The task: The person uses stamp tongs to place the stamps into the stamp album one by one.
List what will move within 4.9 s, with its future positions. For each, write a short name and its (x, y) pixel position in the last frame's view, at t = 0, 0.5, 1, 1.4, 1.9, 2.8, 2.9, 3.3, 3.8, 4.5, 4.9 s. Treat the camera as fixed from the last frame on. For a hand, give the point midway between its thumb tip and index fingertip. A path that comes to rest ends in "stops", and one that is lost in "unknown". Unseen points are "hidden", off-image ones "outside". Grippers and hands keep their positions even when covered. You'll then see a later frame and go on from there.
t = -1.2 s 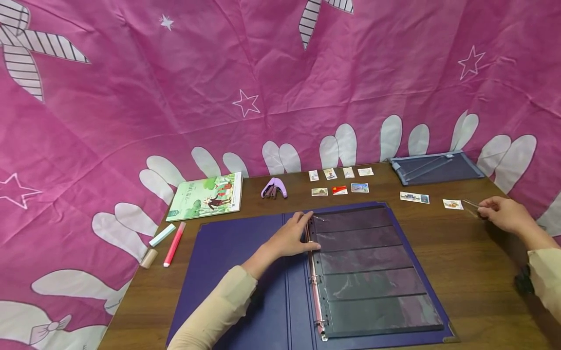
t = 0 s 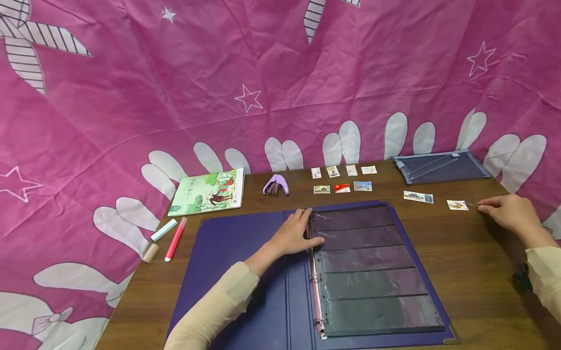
metal stamp tongs: (475, 204) (473, 205) (455, 195) (397, 185) (358, 193) (351, 198) (349, 201) (346, 206) (343, 210) (341, 213) (340, 214)
white stamp with orange-brown picture: (458, 205) (453, 204) (435, 196) (379, 188) (342, 197) (335, 202) (335, 205) (333, 212) (332, 218) stops
left hand: (315, 224) (315, 223) (313, 219) (326, 220) (330, 221) (329, 218) (328, 216) (324, 214) stops
right hand: (478, 204) (479, 203) (459, 194) (401, 186) (360, 193) (352, 199) (352, 200) (348, 205) (348, 209) (345, 211) (342, 212)

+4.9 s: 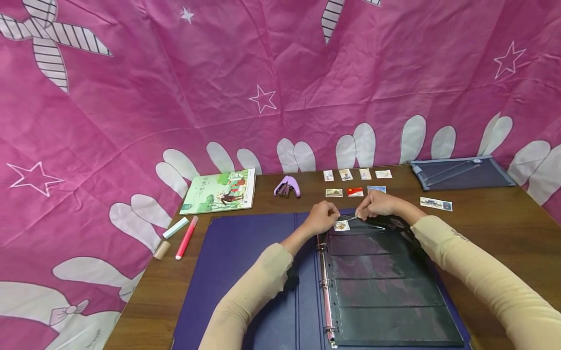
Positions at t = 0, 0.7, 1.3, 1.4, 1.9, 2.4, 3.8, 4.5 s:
metal stamp tongs: (353, 219) (355, 213) (416, 192) (434, 191) (468, 203) (462, 206) (403, 195) (386, 207)
long white and blue stamp: (436, 204) (436, 204) (436, 204) (436, 204) (436, 204) (436, 204) (381, 200) (366, 215)
right hand: (356, 217) (357, 210) (418, 194) (436, 193) (472, 203) (467, 205) (407, 197) (387, 207)

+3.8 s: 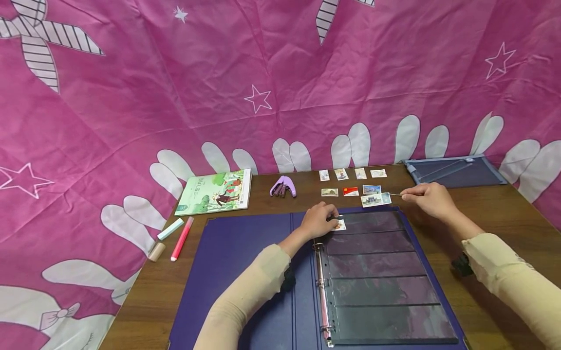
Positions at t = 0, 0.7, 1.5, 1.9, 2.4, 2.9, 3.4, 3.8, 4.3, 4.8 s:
metal stamp tongs: (398, 194) (381, 206) (381, 211) (381, 215) (382, 215) (382, 210) (385, 190) (379, 187) (387, 185) (387, 187)
long white and blue stamp: (376, 199) (362, 214) (363, 220) stops
right hand: (402, 196) (382, 206) (385, 207) (383, 211) (383, 212) (384, 210) (385, 192) (380, 189) (388, 186) (389, 187)

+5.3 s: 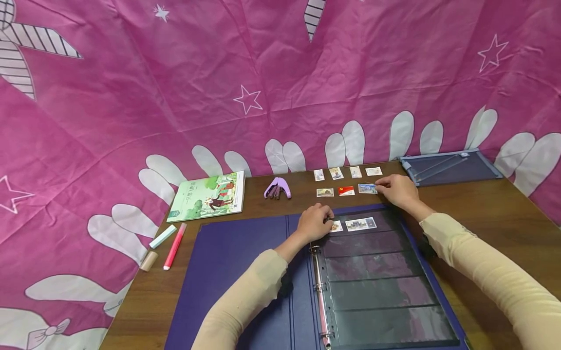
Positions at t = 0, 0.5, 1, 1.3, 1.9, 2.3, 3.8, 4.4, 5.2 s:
metal stamp tongs: (375, 185) (364, 188) (382, 186) (383, 187) (384, 188) (382, 185) (358, 225) (356, 232) (357, 232)
blue landscape stamp: (367, 189) (367, 189) (367, 189) (368, 189) (368, 187) (365, 187) (343, 229) (344, 239) (343, 241)
left hand: (329, 220) (329, 220) (329, 221) (329, 221) (329, 220) (332, 224) (338, 244) (335, 239) (334, 236)
right hand: (375, 186) (363, 190) (385, 185) (385, 188) (386, 187) (384, 189) (359, 226) (358, 231) (360, 230)

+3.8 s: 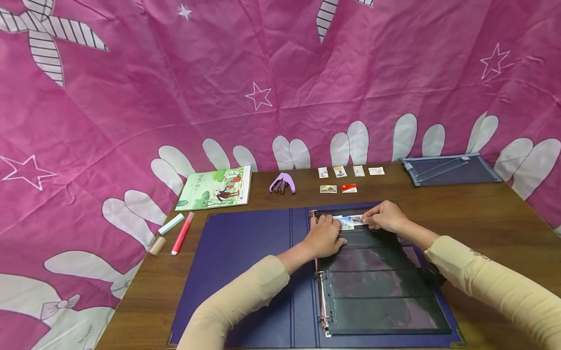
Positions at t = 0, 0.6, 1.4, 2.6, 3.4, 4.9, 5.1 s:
metal stamp tongs: (359, 220) (358, 226) (359, 226) (349, 228) (355, 215) (362, 188) (366, 185)
blue landscape stamp: (345, 223) (345, 232) (345, 234) (341, 239) stops
right hand: (360, 221) (359, 226) (361, 225) (352, 226) (357, 214) (366, 187) (369, 185)

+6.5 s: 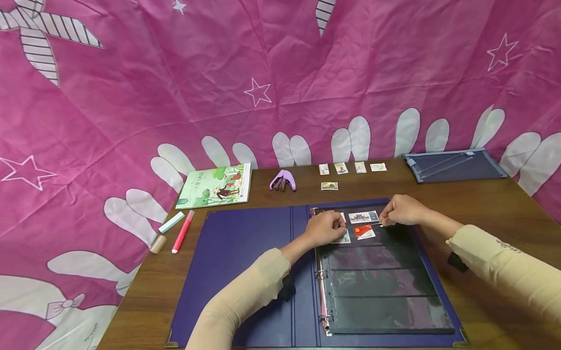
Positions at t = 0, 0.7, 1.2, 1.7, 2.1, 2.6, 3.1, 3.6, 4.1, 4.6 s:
metal stamp tongs: (378, 226) (378, 228) (377, 226) (355, 185) (346, 186) (344, 187) (345, 184) (369, 189) (400, 213) (407, 223)
olive-green picture stamp: (329, 186) (329, 186) (329, 186) (329, 186) (329, 186) (329, 186) (331, 187) (353, 192) (384, 218) (391, 229)
left hand: (342, 230) (341, 231) (342, 231) (352, 232) stops
right hand: (380, 223) (381, 226) (380, 224) (358, 187) (347, 185) (345, 187) (347, 185) (372, 191) (402, 215) (410, 223)

